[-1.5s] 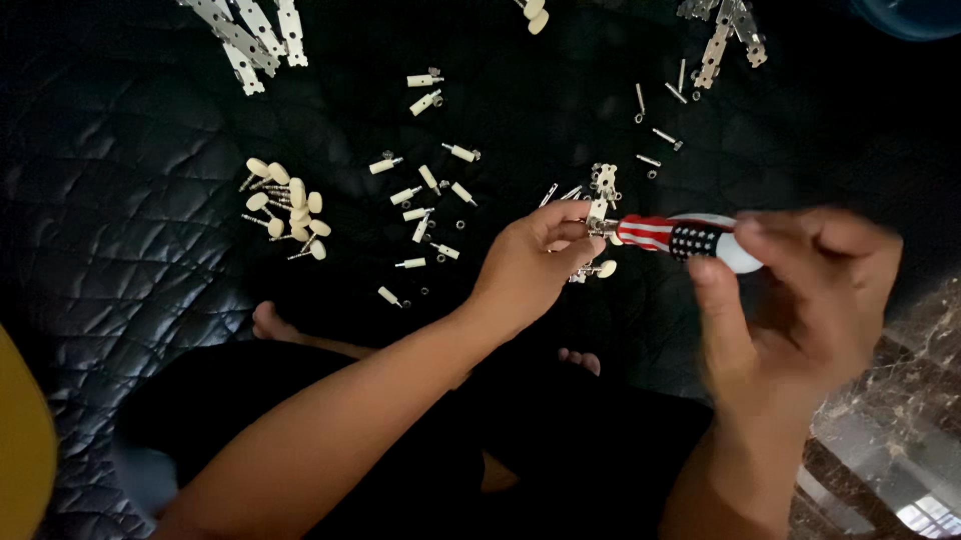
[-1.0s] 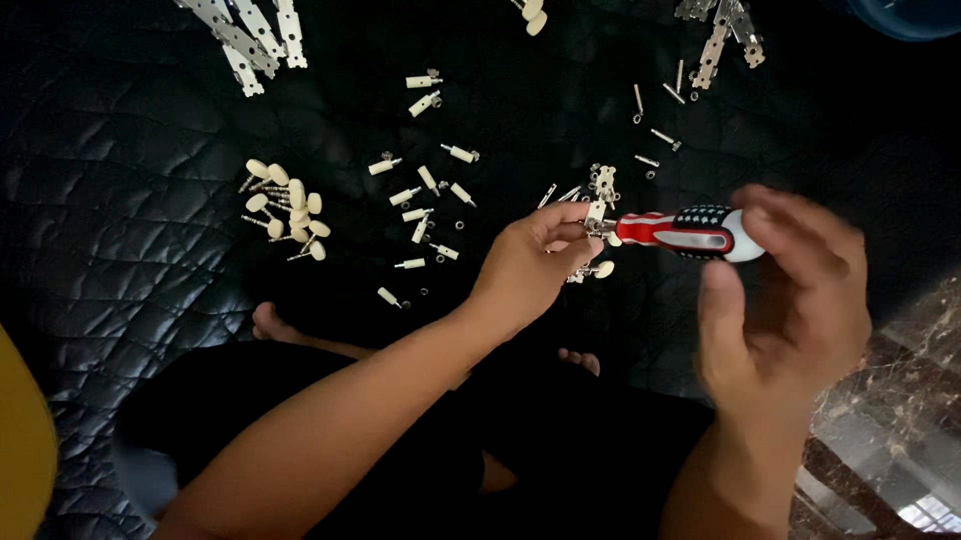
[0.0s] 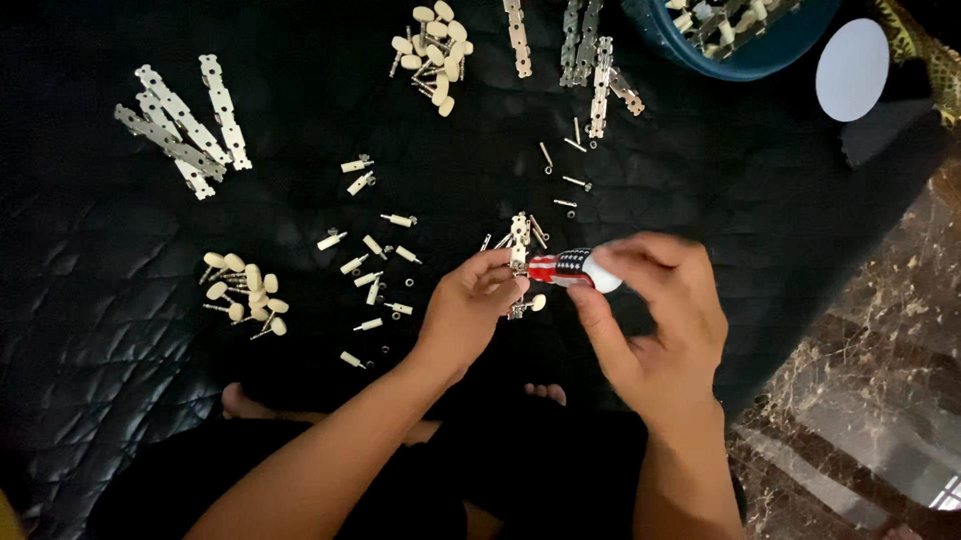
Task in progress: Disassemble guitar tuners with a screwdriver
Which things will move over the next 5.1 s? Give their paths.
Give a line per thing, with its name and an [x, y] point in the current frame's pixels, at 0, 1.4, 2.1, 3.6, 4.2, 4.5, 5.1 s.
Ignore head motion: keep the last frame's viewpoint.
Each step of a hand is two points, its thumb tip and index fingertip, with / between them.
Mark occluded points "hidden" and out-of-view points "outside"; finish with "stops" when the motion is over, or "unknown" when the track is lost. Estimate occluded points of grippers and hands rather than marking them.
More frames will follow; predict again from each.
stars-and-stripes screwdriver: [569, 268] [568, 264] [565, 263] [574, 253] [592, 253] [604, 254] [623, 289]
metal guitar tuner plate: [518, 264] [516, 270] [515, 267] [507, 262] [499, 251] [488, 242] [492, 240]
tuning peg with cream knob: hidden hidden [533, 277] [517, 271] [515, 265] [506, 252] [509, 251]
left hand: [524, 281]/[517, 256] [519, 283]/[523, 262] [520, 284]/[523, 259] [507, 282]/[503, 256] [501, 263]/[507, 248] [494, 251]/[493, 233] [495, 261]/[495, 235]
right hand: [580, 283]/[600, 258] [592, 280]/[587, 247] [566, 277]/[585, 250] [584, 262]/[601, 227] [593, 266]/[608, 222] [610, 264]/[628, 222] [622, 277]/[605, 247]

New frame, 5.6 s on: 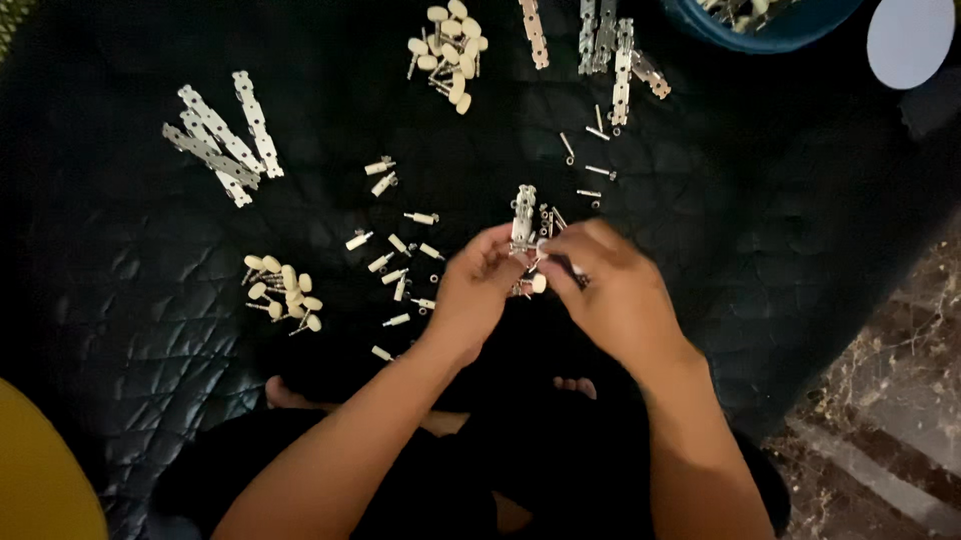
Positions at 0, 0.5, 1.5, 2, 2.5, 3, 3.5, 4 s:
stars-and-stripes screwdriver: [580, 276] [603, 253] [572, 270] stops
right hand: [545, 265]/[542, 250] [555, 235]/[559, 219] [538, 259]/[533, 242] stops

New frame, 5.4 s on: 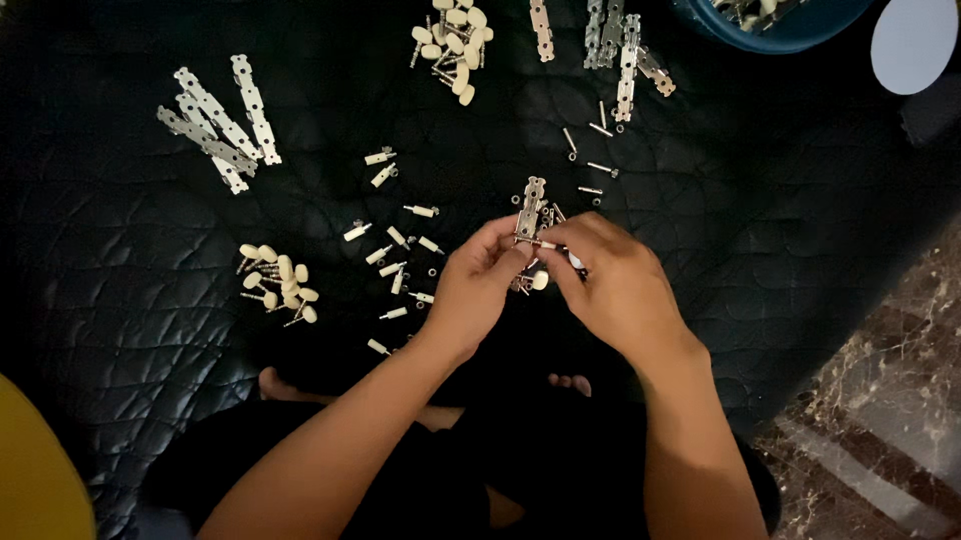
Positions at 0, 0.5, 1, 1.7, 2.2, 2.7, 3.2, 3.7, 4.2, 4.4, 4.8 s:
stars-and-stripes screwdriver: [578, 266] [578, 266] [578, 267] [572, 266] [575, 262] [578, 264] [599, 268] hidden hidden hidden [624, 281]
metal guitar tuner plate: [526, 231] [524, 232] [525, 231] [525, 233] [521, 232] [521, 232] [533, 224] [514, 214] [450, 164] [459, 169] [471, 168]
tuning peg with cream knob: [544, 245] [544, 245] [544, 246] [542, 248] [543, 243] [543, 243] [555, 245] [561, 222] [557, 230] hidden hidden
left hand: [525, 248]/[532, 221] [521, 252]/[531, 219] [520, 250]/[531, 217] [518, 252]/[530, 229] [521, 244]/[539, 224] [522, 248]/[538, 224] [529, 250]/[541, 218] [506, 235]/[522, 207] [449, 189]/[458, 170] [443, 180]/[456, 163] [486, 210]/[489, 163]
right hand: [542, 255]/[535, 241] [542, 254]/[536, 242] [544, 254]/[536, 243] [541, 258]/[536, 250] [543, 253]/[534, 240] [543, 257]/[534, 242] [554, 253]/[549, 255] [583, 246]/[567, 236] [552, 237]/[548, 229] [570, 234]/[569, 194] [696, 206]/[662, 211]

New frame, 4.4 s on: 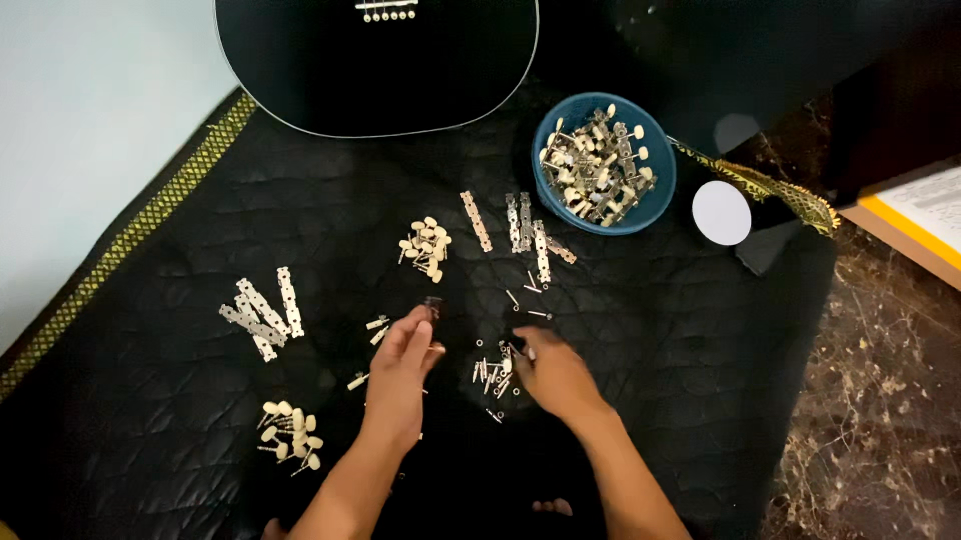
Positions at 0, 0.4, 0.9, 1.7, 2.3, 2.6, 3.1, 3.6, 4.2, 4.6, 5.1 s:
stars-and-stripes screwdriver: hidden [548, 378] [526, 360] [514, 341] [504, 363] [500, 366] [510, 365] [514, 354] [505, 362] [511, 354] [514, 360]
metal guitar tuner plate: [431, 320] [439, 318] [420, 305] [438, 304] [451, 299] [457, 296] [464, 302] [462, 310] [499, 336] [487, 325] [479, 318]
left hand: [421, 327]/[430, 316] [451, 343]/[451, 314] [431, 329]/[430, 311] [445, 336]/[450, 309] [444, 340]/[448, 311] [447, 341]/[452, 308] [447, 347]/[453, 312] [462, 351]/[469, 333] [495, 373]/[509, 361] [485, 364]/[497, 352] [484, 361]/[494, 342]
right hand: [518, 360]/[514, 332] [577, 322]/[561, 328] [546, 354]/[546, 325] [532, 348]/[552, 333] [521, 371]/[511, 360] [508, 394]/[500, 346] [518, 378]/[503, 354] [516, 370]/[524, 336] [529, 377]/[522, 338] [551, 366]/[536, 350] [535, 378]/[559, 350]

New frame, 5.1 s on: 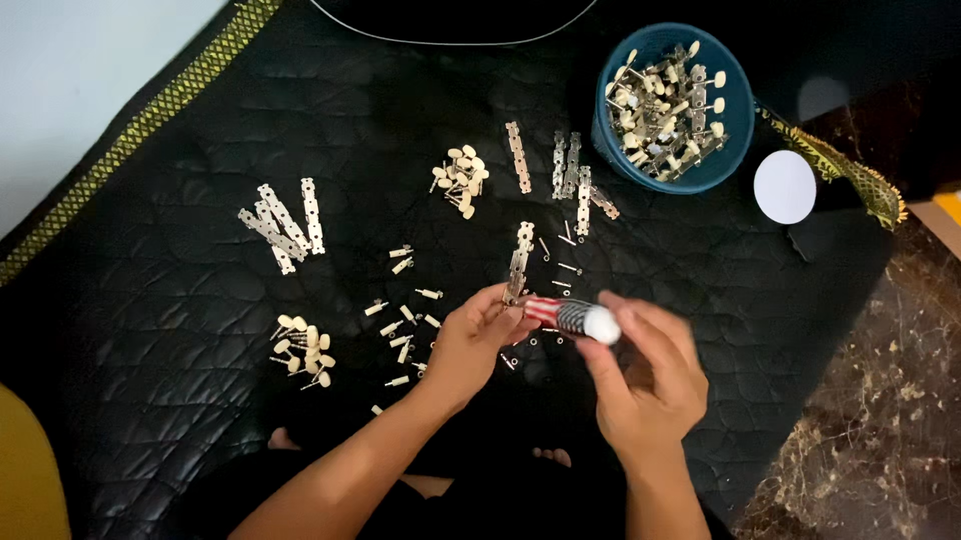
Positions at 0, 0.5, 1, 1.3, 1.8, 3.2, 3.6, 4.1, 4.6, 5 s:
stars-and-stripes screwdriver: [566, 315] [560, 317] [550, 307] [549, 307] [549, 310] [452, 298] [370, 207] [361, 182] [486, 251] [425, 268]
metal guitar tuner plate: [518, 264] [528, 280] [522, 286] [511, 282] [514, 278] [536, 291] [511, 302] [502, 315] [557, 354] [556, 373]
left hand: [518, 309]/[528, 292] [524, 323]/[536, 307] [519, 328]/[525, 307] [516, 323]/[521, 305] [518, 323]/[523, 303] [522, 332]/[525, 318] [515, 335]/[511, 319] [508, 321]/[509, 311] [553, 379]/[554, 364] [558, 382]/[560, 368]
right hand: [582, 337]/[618, 311] [566, 332]/[583, 309] [575, 314]/[565, 287] [576, 313]/[561, 290] [556, 326]/[571, 293] [521, 337]/[522, 304] [471, 322]/[466, 297] [388, 181]/[380, 177] [504, 262]/[500, 255] [431, 286]/[434, 275]

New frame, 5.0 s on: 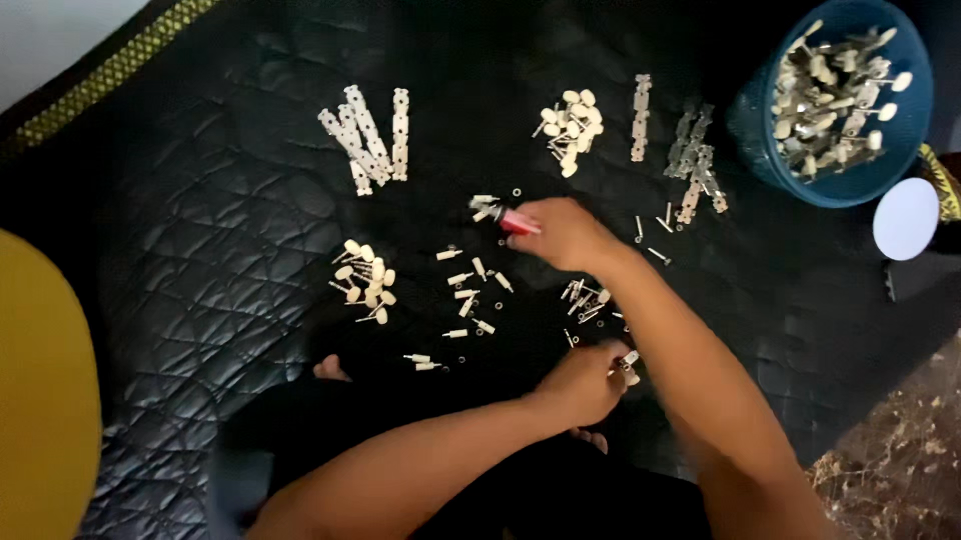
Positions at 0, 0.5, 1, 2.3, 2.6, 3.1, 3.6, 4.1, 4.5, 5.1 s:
stars-and-stripes screwdriver: [524, 225] [497, 221] [694, 332] [718, 358] [708, 355] [727, 339] [736, 335] [752, 326] [755, 328] [760, 328]
metal guitar tuner plate: [623, 363] [647, 337] [618, 290] [626, 261] [631, 263] [615, 261] [617, 260] [615, 257] [622, 263] [624, 268]
left hand: [625, 373]/[627, 359] [610, 368]/[611, 361] [605, 331]/[614, 312] [616, 305]/[620, 281] [616, 307]/[622, 285] [606, 306]/[614, 282] [610, 304]/[612, 281] [608, 301]/[612, 283] [615, 305]/[612, 287] [619, 313]/[618, 292]
right hand: [514, 242]/[515, 230] [493, 235]/[498, 225] [647, 333]/[654, 330] [680, 359]/[672, 325] [676, 362]/[667, 327] [678, 343]/[725, 320] [686, 352]/[716, 328] [718, 336]/[732, 317] [719, 335]/[735, 311] [702, 336]/[731, 316]

